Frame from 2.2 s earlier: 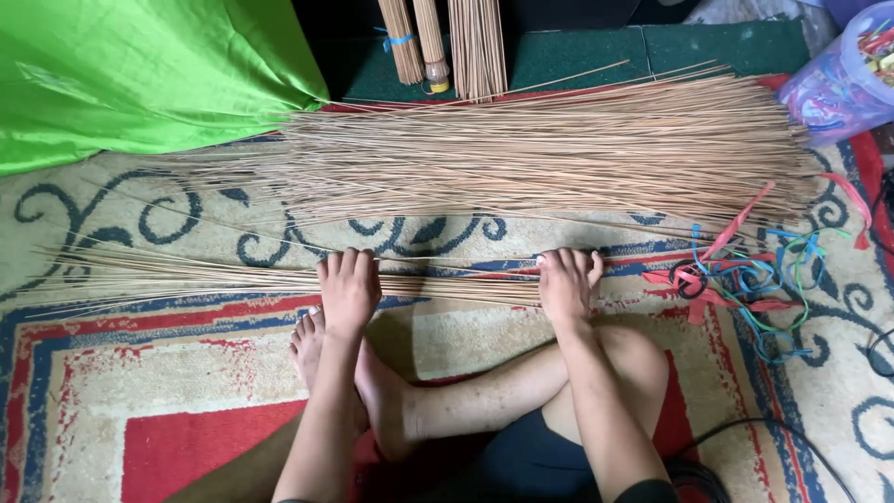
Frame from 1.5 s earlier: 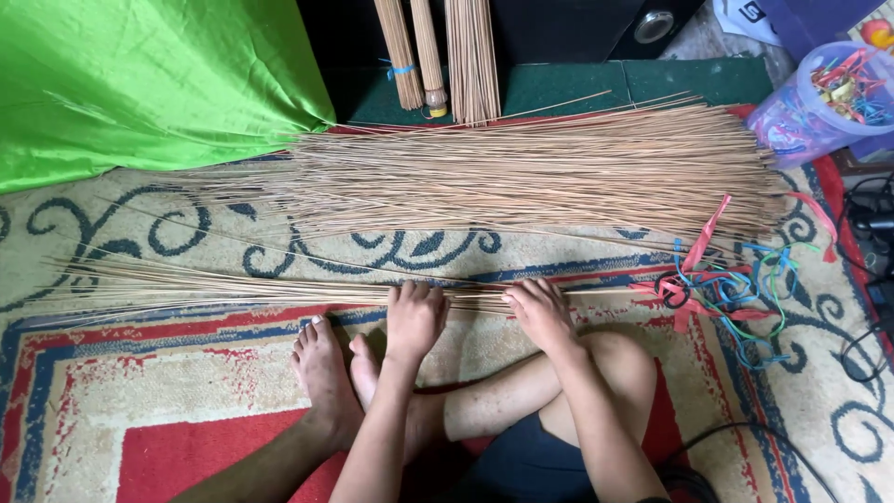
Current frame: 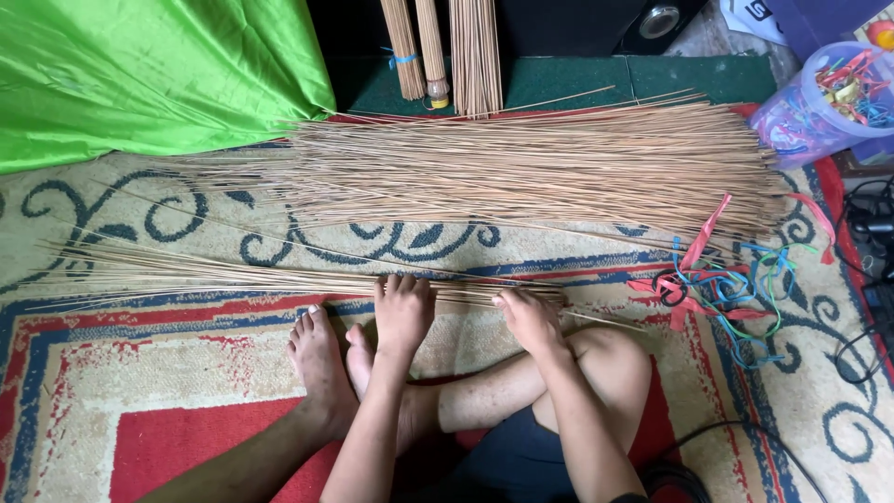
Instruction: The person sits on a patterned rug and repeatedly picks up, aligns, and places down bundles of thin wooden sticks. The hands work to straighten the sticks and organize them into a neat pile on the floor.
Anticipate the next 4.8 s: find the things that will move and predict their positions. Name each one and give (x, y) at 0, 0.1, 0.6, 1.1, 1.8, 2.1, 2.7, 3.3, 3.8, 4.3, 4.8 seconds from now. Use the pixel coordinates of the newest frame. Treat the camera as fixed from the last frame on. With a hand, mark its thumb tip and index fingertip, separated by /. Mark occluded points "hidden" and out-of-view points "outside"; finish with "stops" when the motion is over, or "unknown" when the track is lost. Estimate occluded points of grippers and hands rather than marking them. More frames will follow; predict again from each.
left hand: (428, 291)/(424, 294) (413, 286)/(409, 288) (416, 287)/(414, 289) (421, 288)/(415, 292) (416, 294)/(411, 296) (438, 301)/(431, 305) (379, 272)/(369, 276) (426, 287)/(419, 284) (398, 266)/(397, 269) (425, 309)/(408, 266) (407, 297)/(400, 291)
right hand: (497, 302)/(502, 299) (526, 285)/(531, 287) (500, 295)/(504, 292) (509, 288)/(515, 290) (503, 295)/(509, 298) (489, 301)/(491, 302) (521, 278)/(523, 278) (506, 278)/(504, 276) (507, 284)/(499, 283) (504, 316)/(511, 281) (510, 312)/(520, 297)

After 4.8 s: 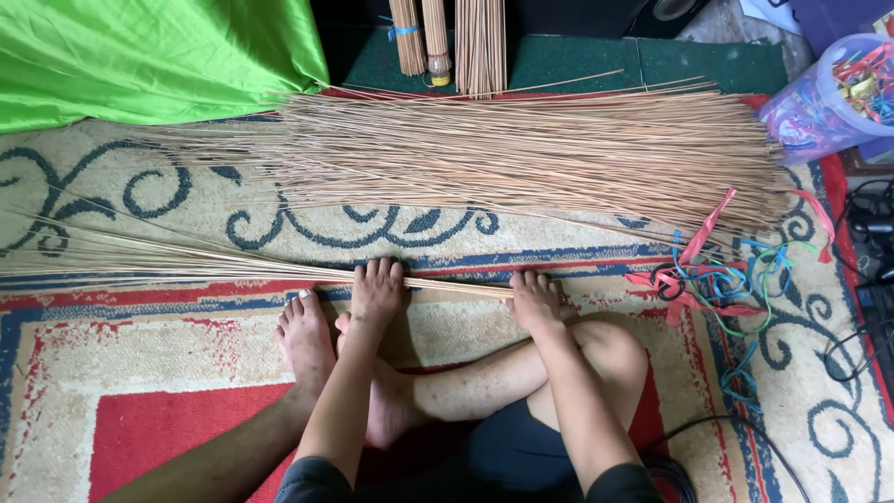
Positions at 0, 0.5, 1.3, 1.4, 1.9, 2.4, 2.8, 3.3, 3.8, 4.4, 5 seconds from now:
small bundle of thin wooden sticks: (304, 272) (306, 274) (308, 270) (310, 271) (308, 273) (309, 276) (309, 278) (309, 280) (316, 288) (311, 274) (306, 276)
left hand: (401, 284)/(394, 277) (395, 281)/(393, 279) (394, 270)/(389, 275) (391, 269)/(384, 276) (383, 267)/(373, 265) (387, 269)/(380, 277) (391, 267)/(385, 278) (389, 265)/(383, 273) (421, 290)/(403, 285) (374, 269)/(368, 271) (366, 267)/(362, 273)
right hand: (506, 302)/(517, 287) (504, 303)/(515, 289) (599, 258)/(563, 251) (575, 257)/(542, 262) (541, 273)/(539, 289) (493, 295)/(507, 291) (494, 274)/(496, 279) (590, 252)/(588, 249) (604, 254)/(594, 260) (592, 252)/(557, 255) (539, 270)/(549, 299)

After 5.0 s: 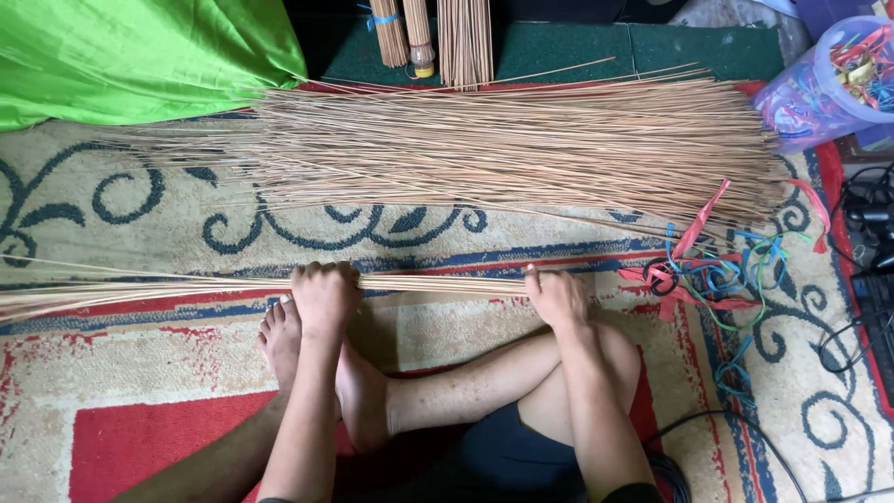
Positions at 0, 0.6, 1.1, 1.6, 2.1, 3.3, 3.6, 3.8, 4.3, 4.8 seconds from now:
left hand: (349, 273)/(345, 280) (351, 277)/(357, 281) (340, 271)/(336, 278) (392, 289)/(367, 281) (397, 287)/(376, 275) (394, 226)/(384, 218) (382, 224)/(374, 219) (375, 226)/(370, 222) (374, 238)/(377, 238) (445, 280)/(443, 285)
right hand: (529, 272)/(540, 301) (578, 250)/(556, 244) (501, 273)/(510, 287) (502, 290)/(517, 279) (507, 288)/(508, 270) (494, 273)/(490, 266) (499, 279)/(493, 272) (498, 284)/(494, 277) (513, 263)/(522, 233) (483, 283)/(484, 282)

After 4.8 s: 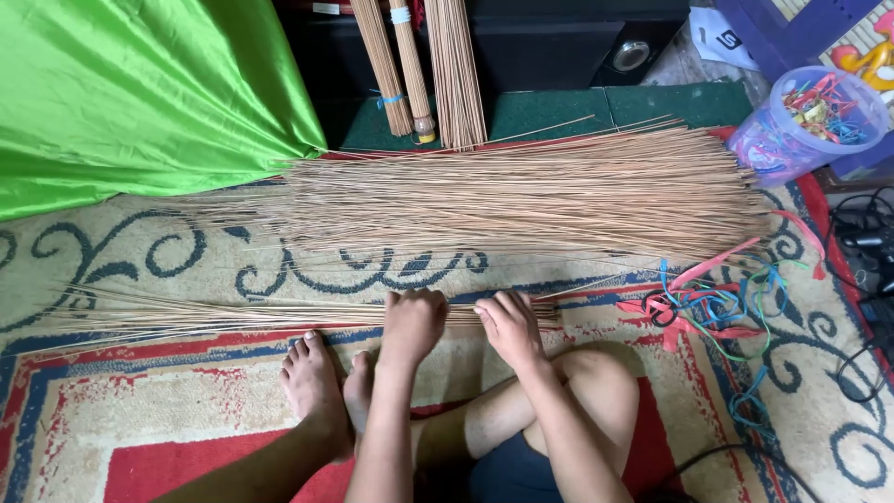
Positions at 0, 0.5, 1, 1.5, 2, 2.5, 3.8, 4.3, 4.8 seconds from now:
left hand: (442, 309)/(441, 315) (443, 319)/(438, 322) (447, 323)/(441, 321) (445, 320)/(437, 318) (421, 312)/(417, 315) (409, 316)/(398, 316) (393, 311)/(384, 309) (387, 310)/(374, 314) (376, 308)/(374, 311)
right hand: (477, 310)/(478, 310) (474, 317)/(475, 314) (493, 320)/(495, 318) (496, 324)/(500, 324) (495, 319)/(496, 319) (494, 319)/(492, 318) (494, 321)/(501, 321) (494, 314)/(500, 313) (507, 310)/(511, 309)

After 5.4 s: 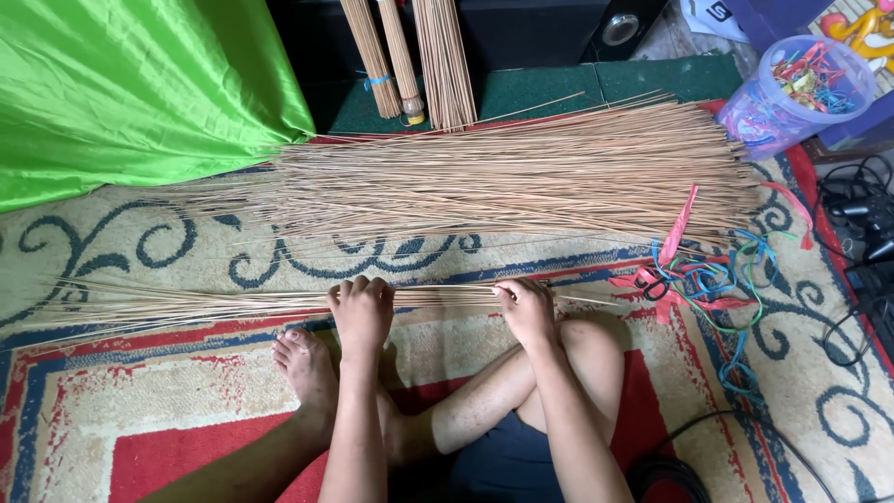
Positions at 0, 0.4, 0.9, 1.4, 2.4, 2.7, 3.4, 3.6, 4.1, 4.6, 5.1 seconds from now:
small bundle of thin wooden sticks: (304, 302) (305, 301) (305, 301) (308, 298) (307, 298) (302, 299) (311, 302) (319, 303) (337, 303) (315, 301) (305, 295)
left hand: (385, 290)/(383, 292) (384, 290)/(386, 294) (372, 291)/(374, 295) (391, 291)/(392, 293) (400, 296)/(389, 299) (415, 298)/(409, 299) (418, 293)/(411, 292) (430, 296)/(421, 288) (440, 303)/(432, 287) (386, 294)/(383, 295) (366, 289)/(366, 290)
right hand: (497, 289)/(497, 289) (494, 293)/(493, 292) (509, 313)/(505, 309) (480, 300)/(475, 297) (502, 294)/(511, 293) (485, 299)/(489, 299) (498, 293)/(504, 293) (505, 294)/(513, 296) (518, 295)/(525, 295) (522, 303)/(526, 301) (498, 291)/(500, 288)

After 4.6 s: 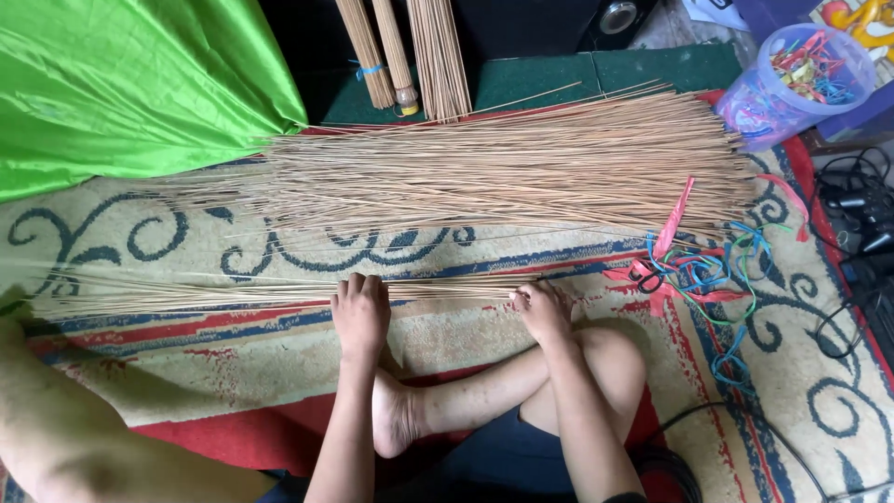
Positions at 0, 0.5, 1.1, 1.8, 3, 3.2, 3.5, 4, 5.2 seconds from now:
left hand: (379, 287)/(376, 288) (359, 282)/(359, 283) (387, 287)/(383, 293) (371, 286)/(364, 290) (378, 281)/(378, 285) (358, 281)/(356, 286) (357, 291)/(356, 293) stops
right hand: (516, 295)/(520, 293) (492, 283)/(494, 281) (474, 291)/(472, 291) (487, 291)/(491, 294) (482, 285)/(477, 282) (490, 276)/(487, 273) (482, 278)/(481, 277) (483, 282)/(481, 279) (482, 292)/(481, 290)

